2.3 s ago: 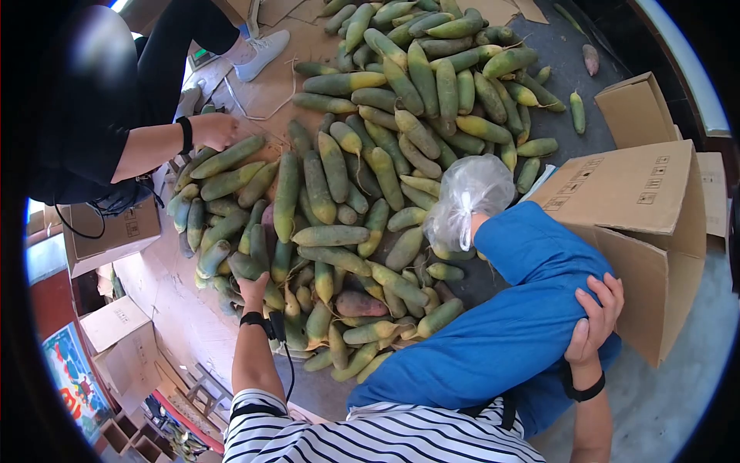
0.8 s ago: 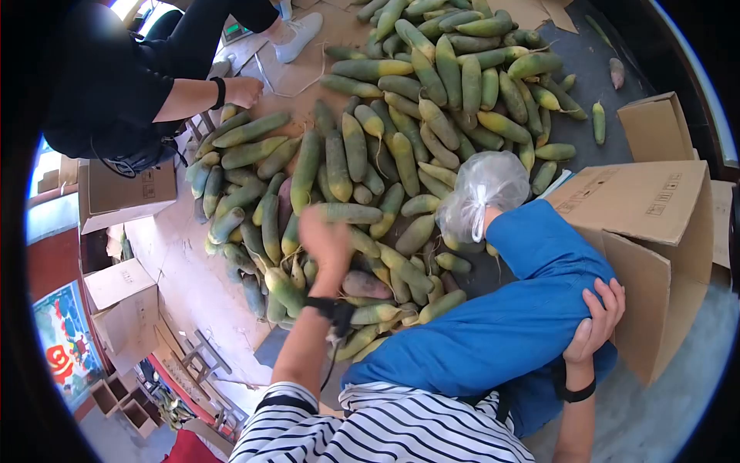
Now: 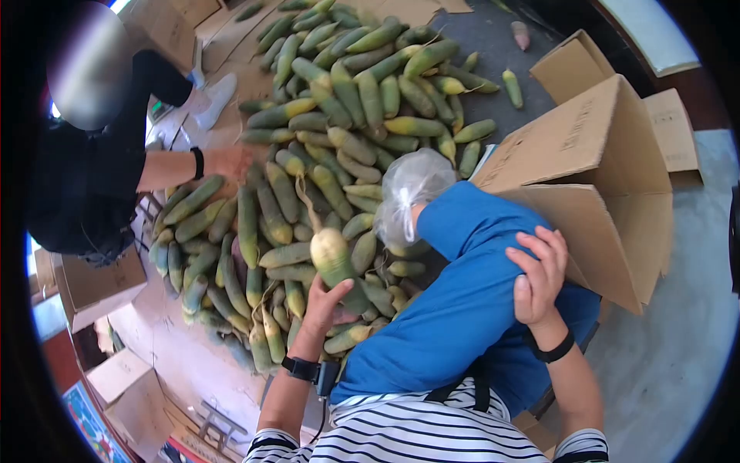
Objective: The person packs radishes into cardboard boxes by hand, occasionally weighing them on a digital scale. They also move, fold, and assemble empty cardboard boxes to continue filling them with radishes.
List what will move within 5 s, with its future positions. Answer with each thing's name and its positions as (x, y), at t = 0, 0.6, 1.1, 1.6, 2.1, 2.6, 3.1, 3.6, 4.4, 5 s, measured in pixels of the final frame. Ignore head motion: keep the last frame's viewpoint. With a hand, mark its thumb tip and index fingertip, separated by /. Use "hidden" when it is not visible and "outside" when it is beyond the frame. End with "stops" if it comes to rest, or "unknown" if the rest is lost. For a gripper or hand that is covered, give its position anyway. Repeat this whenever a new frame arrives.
plump green radish with pale tip and long root: (335, 264) (649, 233) hidden hidden hidden hidden hidden hidden hidden hidden
long green radish: (377, 295) (377, 295) (377, 295) (377, 295) (377, 295) (362, 286) (674, 177) hidden hidden hidden
left hand: (349, 282)/(341, 266) (630, 237)/(655, 210) (632, 234)/(636, 222) (375, 240)/(375, 231) (356, 297)/(360, 283) (370, 277)/(365, 253) (682, 235)/(671, 143) (353, 299)/(346, 289) (327, 313)/(325, 301) (332, 328)/(323, 308)
right hand: (521, 277)/(513, 252) (514, 283)/(526, 247) (512, 283)/(524, 245) (531, 280)/(522, 254) (528, 279)/(518, 254) (529, 280)/(519, 254) (536, 271)/(526, 252) (530, 280)/(521, 254) stops

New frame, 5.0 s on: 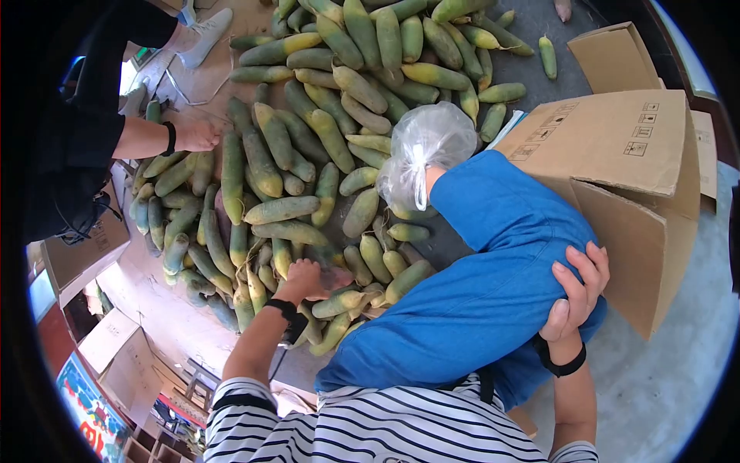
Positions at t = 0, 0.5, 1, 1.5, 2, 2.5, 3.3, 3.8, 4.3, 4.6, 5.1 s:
purple radish: (331, 279) (318, 147) (333, 160) stops
green radish with pale yellow tip: (338, 304) (338, 304) (339, 295) (271, 176) (290, 161) stops
green radish with tapered pale tip: hidden hidden (282, 301) (282, 301) (288, 293) (256, 267) (232, 205) stops
yellowish green radish: hidden hidden hidden hidden (311, 324) (311, 324) (319, 321) (374, 214) (709, 277) hidden hidden
left hand: (322, 296)/(312, 271) (330, 249)/(322, 231) (344, 304)/(340, 284) (262, 226)/(250, 219) (302, 305)/(280, 297) (270, 285)/(254, 278) (326, 317)/(311, 308) (337, 236)/(324, 207) (628, 160)/(616, 101) (360, 236)/(351, 228) (367, 226)/(349, 210)
right hand: (561, 302)/(556, 267) (561, 298)/(558, 264) (558, 298)/(555, 263) (558, 299)/(555, 264) (557, 300)/(555, 263) (556, 301)/(553, 264) (557, 300)/(555, 262) (564, 303)/(562, 274) (573, 303)/(571, 275) (569, 306)/(563, 274) (564, 307)/(555, 277)

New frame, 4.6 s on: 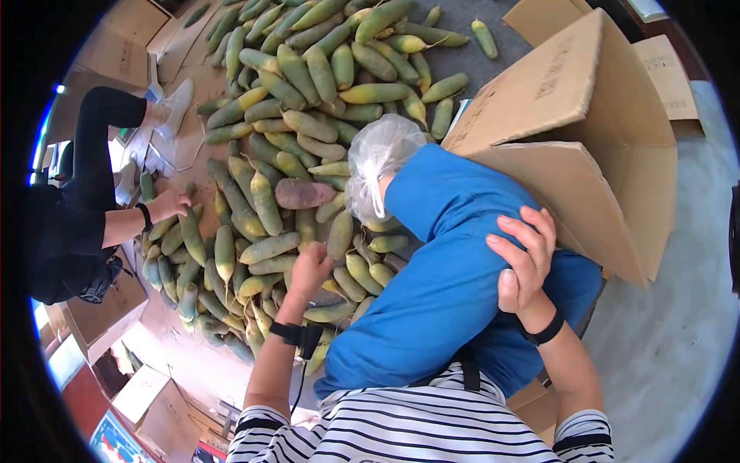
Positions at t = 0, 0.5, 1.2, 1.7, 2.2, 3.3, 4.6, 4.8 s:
stubby dusty green radish: (340, 234) (341, 227) (358, 152) hidden hidden hidden hidden hidden
smooth light green radish: (363, 273) (363, 273) (363, 273) (363, 273) (363, 273) (363, 273) (281, 233) (283, 224)
green radish with thin root: (349, 284) (349, 284) (349, 284) (349, 284) (349, 284) hidden (251, 247) (228, 240)
left hand: (331, 254)/(323, 249) (347, 246)/(329, 235) (385, 199)/(348, 148) (579, 161)/(583, 112) (350, 258)/(347, 246) (362, 237)/(349, 242) (242, 258)/(238, 268) (216, 247)/(213, 257)
right hand: (506, 270)/(491, 238) (499, 272)/(485, 244) (510, 277)/(496, 248) (517, 273)/(505, 245) (510, 279)/(498, 250) (498, 286)/(486, 259) (503, 283)/(486, 251) (502, 284)/(486, 251)

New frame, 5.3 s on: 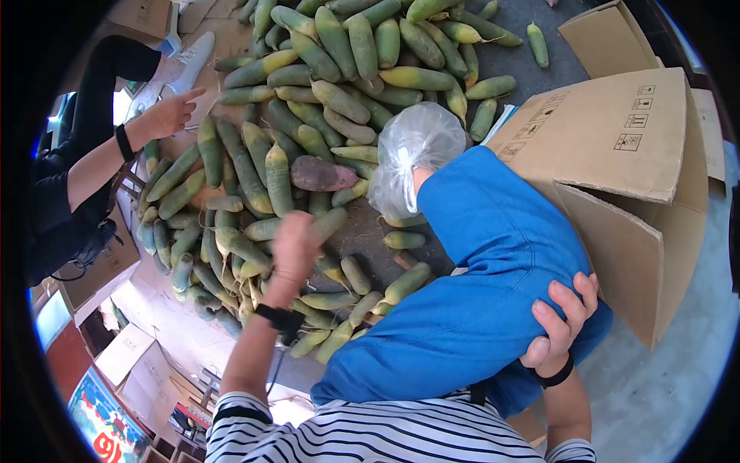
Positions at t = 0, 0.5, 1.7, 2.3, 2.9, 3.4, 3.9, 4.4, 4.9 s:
smooth light green radish: (325, 227) (347, 242) (347, 242) (347, 242) hidden hidden hidden hidden hidden
pair of short green radishes: (404, 231) (404, 231) (402, 236) (402, 236) (381, 225) (530, 145) (694, 262) hidden hidden
left hand: (311, 234)/(309, 221) (390, 222)/(381, 215) (383, 236)/(380, 237) (383, 236)/(379, 238) (351, 236)/(355, 234) (288, 103)/(283, 48) unknown

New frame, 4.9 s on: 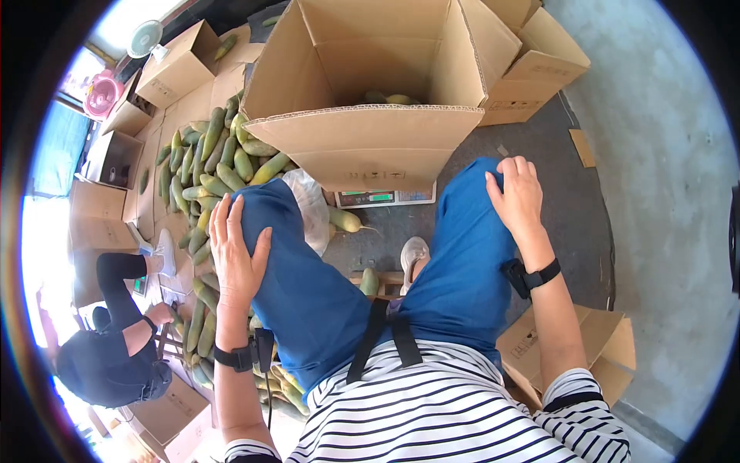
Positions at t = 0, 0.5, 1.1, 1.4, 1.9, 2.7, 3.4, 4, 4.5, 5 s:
large pale green radish: (369, 282) (369, 282) (369, 282) (369, 282) (362, 287) (372, 47) (357, 97) stops
left hand: (263, 230)/(237, 198) (262, 236)/(235, 204) (229, 229)/(213, 213) (223, 233)/(210, 213) (221, 232)/(206, 215) (227, 225)/(212, 211) (236, 227)/(219, 209) (186, 323)/(207, 301) (206, 332)/(228, 312) (219, 337)/(242, 321)
right hand: (490, 177)/(501, 170) (486, 180)/(499, 181) (377, 258)/(378, 250) (371, 273)/(362, 269) (367, 278)/(359, 271) (386, 69)/(397, 31) (442, 147)/(441, 134) (481, 174)/(491, 152) (474, 164)/(483, 154) (467, 154)/(473, 159)

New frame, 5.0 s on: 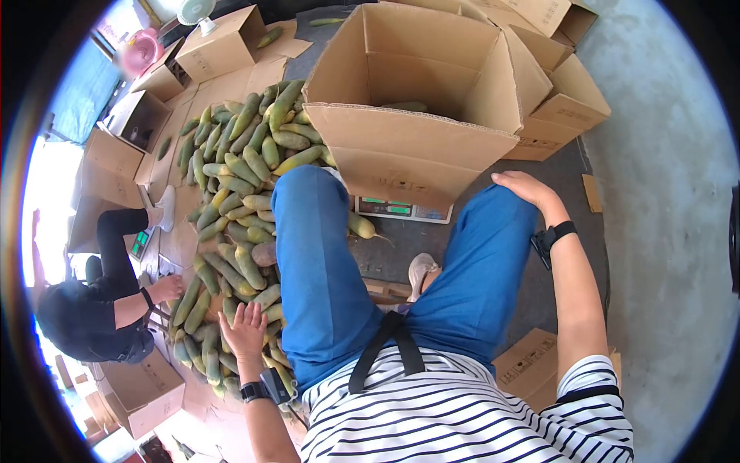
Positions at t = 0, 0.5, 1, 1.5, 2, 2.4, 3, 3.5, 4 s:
thick green radish with long root: hidden hidden (273, 391) (276, 389) (290, 386) (282, 385) (232, 276) (400, 52) (413, 109)
left hand: (218, 312)/(243, 301) (276, 341)/(281, 341) (311, 391)/(311, 395) (289, 403)/(278, 408) (301, 395)/(298, 400) (286, 385)/(294, 388) (239, 310)/(232, 297) (360, 81)/(339, 44) (321, 182)/(303, 157)

